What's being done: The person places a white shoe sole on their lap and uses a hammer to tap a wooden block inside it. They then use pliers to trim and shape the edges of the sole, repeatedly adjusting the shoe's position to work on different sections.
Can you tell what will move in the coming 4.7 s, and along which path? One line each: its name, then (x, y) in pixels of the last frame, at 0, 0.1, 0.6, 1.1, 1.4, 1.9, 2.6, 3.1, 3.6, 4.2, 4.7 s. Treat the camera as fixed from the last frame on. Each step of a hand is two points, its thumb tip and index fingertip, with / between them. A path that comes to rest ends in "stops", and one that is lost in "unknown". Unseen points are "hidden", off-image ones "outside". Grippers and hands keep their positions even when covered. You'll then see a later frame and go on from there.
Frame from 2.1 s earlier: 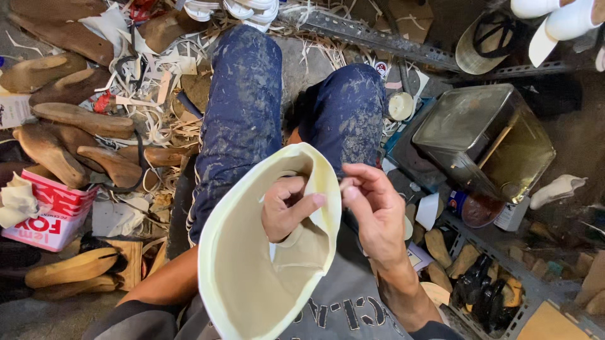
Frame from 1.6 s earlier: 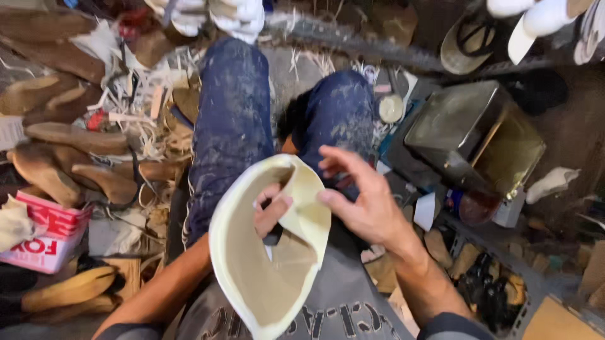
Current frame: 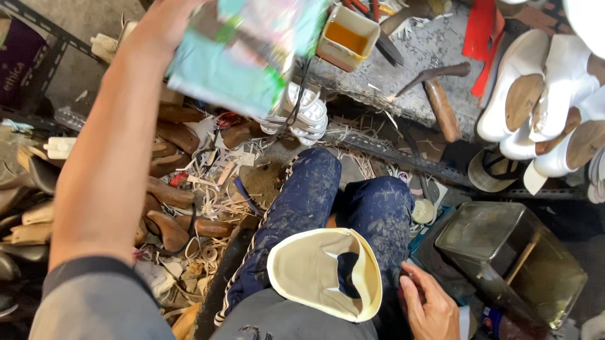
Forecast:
metal tin covered with green noodle wrappers: hidden (225, 74) (349, 199) (351, 188) (359, 192) (354, 188) (340, 181) (342, 185) (338, 185) (342, 188) (335, 192)
cream heel stiffener piece: hidden hidden hidden hidden (406, 247) (411, 212) (396, 204) (399, 204) (391, 212) (396, 209) (535, 252)
right hand: (404, 283)/(403, 267) (404, 278)/(401, 263) (389, 249)/(410, 216) (425, 210)/(426, 231) (434, 207)/(424, 224) (402, 249)/(408, 223) (403, 238)/(406, 199) (395, 234)/(404, 206) (397, 238)/(411, 200) (400, 232)/(397, 198) (535, 278)/(529, 262)

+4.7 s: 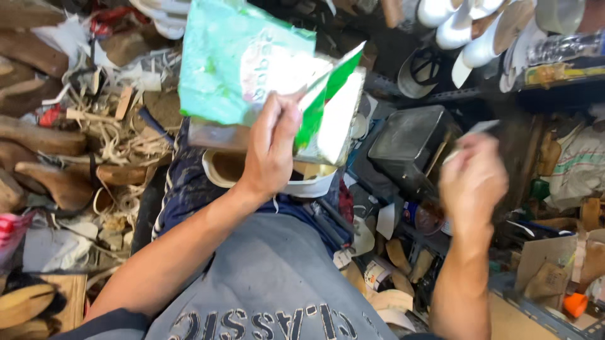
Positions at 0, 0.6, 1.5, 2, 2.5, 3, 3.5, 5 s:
cream-white shoe upper: (241, 172) (241, 172) (241, 172) (241, 172) (241, 172) (241, 172) (241, 172) (257, 237)
metal tin covered with green noodle wrappers: (269, 90) (285, 91) (275, 87) (272, 89) (275, 91) (151, 64) outside hidden
cream heel stiffener piece: (475, 132) (366, 214) (366, 162) stops
left hand: (297, 118)/(297, 136) (365, 109)/(387, 75) (341, 104)/(369, 88) (342, 107)/(363, 93) (339, 140)/(343, 59) (88, 113)/(110, 86) outside (273, 194)/(266, 181)
right hand: (464, 163)/(461, 150) (359, 202)/(352, 189) (357, 179)/(356, 199) (326, 182)/(320, 208) (364, 182)/(356, 164) (313, 192)/(324, 163) (323, 203)/(325, 191) (319, 166)/(315, 158)

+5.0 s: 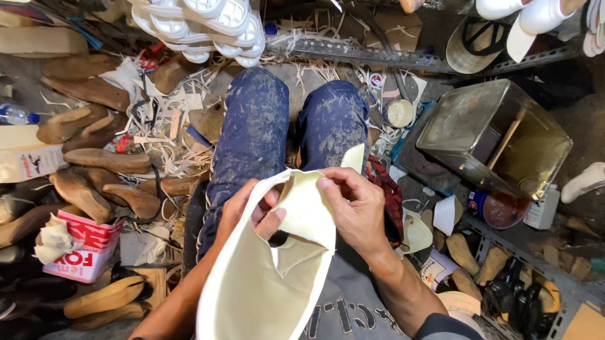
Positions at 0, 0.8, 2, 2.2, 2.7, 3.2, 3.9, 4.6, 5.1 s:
cream-white shoe upper: (272, 255) (244, 183) (244, 186) (252, 186) (246, 222) (283, 269) (295, 264) (293, 276) (286, 278)
cream heel stiffener piece: (354, 159) (343, 183) (275, 155) (275, 156) (290, 187) (306, 216) (312, 190) hidden hidden
left hand: (281, 215)/(274, 202) (247, 173)/(241, 151) (251, 171)/(251, 147) (250, 170)/(249, 144) (264, 205)/(265, 170) (279, 231)/(274, 209) (274, 212)/(262, 195) (267, 205)/(274, 197) (280, 206)/(285, 200)
right hand: (326, 183)/(321, 174) (342, 183)/(354, 171) (267, 137)/(270, 133) (269, 136)/(274, 129) (275, 165)/(270, 149) (296, 204)/(300, 205) (307, 210)/(298, 193) (290, 207)/(301, 207) (301, 200)/(291, 188)

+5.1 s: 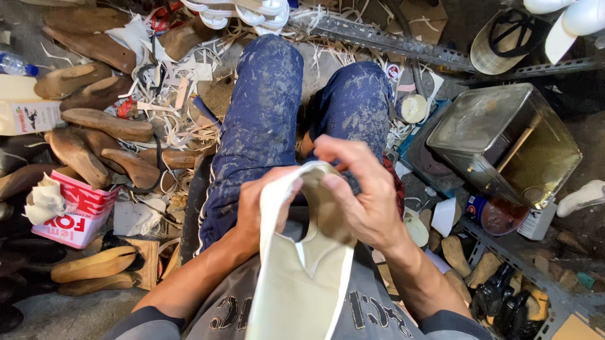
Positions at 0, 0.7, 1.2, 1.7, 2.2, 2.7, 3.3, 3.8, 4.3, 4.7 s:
cream-white shoe upper: (302, 255) (313, 254) (317, 245) (297, 183) stops
metal tin covered with green noodle wrappers: hidden hidden hidden outside outside outside (337, 112) (337, 97) (333, 87) (319, 83)
cream half-moon toe stiffener piece: hidden hidden hidden hidden hidden hidden hidden (381, 125) (385, 108) (383, 103)
left hand: (297, 182)/(303, 175) (279, 181)/(289, 190) (287, 171)/(298, 173) outside outside outside (419, 48)/outside (387, 166)/(378, 77) (328, 105)/(344, 109) (338, 111)/(368, 93)
right hand: (326, 174)/(317, 160) (328, 184)/(350, 145) (325, 184)/(326, 170) (373, 186)/(368, 173) (383, 176)/(384, 159) (399, 172)/(400, 156) (438, 167)/(389, 164) (430, 71)/(414, 113) (361, 146)/(398, 103) (368, 145)/(389, 92)

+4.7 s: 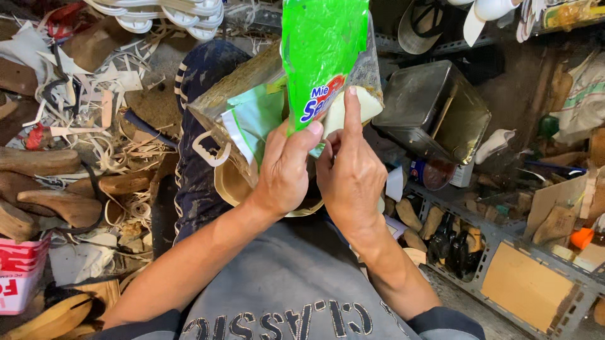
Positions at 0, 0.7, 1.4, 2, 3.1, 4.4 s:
cream-white shoe upper: (241, 189) (241, 189) (241, 189) (241, 189) (241, 189) (283, 186)
metal tin covered with green noodle wrappers: (288, 99) (296, 105) (292, 106) (303, 110) (315, 108) outside
cream half-moon toe stiffener piece: (348, 109) (351, 117) (348, 120) (353, 120) hidden hidden
left hand: (317, 129)/(339, 105) (327, 129)/(330, 154) (320, 132)/(326, 152) (312, 131)/(315, 148) (371, 192)/(390, 127) outside
right hand: (339, 148)/(355, 100) (332, 148)/(368, 107) (351, 147)/(350, 136) (329, 152)/(337, 155) (341, 207)/(348, 206) (346, 182)/(335, 169)

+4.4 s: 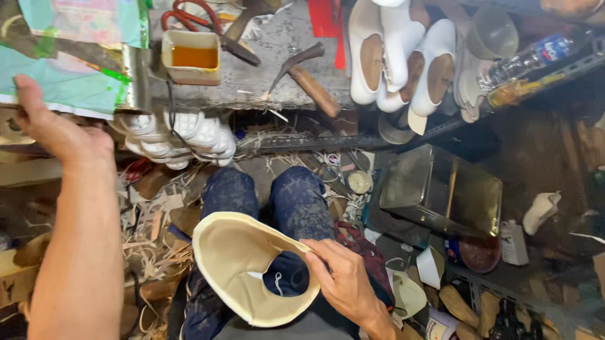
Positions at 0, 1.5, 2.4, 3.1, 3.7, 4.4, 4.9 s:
cream-white shoe upper: (255, 267) (275, 295) (276, 261) (280, 248) (308, 252) (314, 258) (314, 250)
cream half-moon toe stiffener piece: hidden hidden hidden (337, 274) (395, 246) (306, 226) (311, 222)
left hand: (24, 84)/(22, 89) (281, 244)/(294, 255) (250, 221)/(265, 239) (265, 266)/(260, 248) (286, 265)/(294, 253) (292, 266)/(297, 255) (292, 232)/(294, 241)
right hand: (309, 258)/(301, 248) (281, 252)/(281, 246) (306, 273)/(300, 272) (353, 255)/(346, 248) (415, 249)/(422, 242) (338, 226)/(339, 220) (341, 222)/(346, 215)

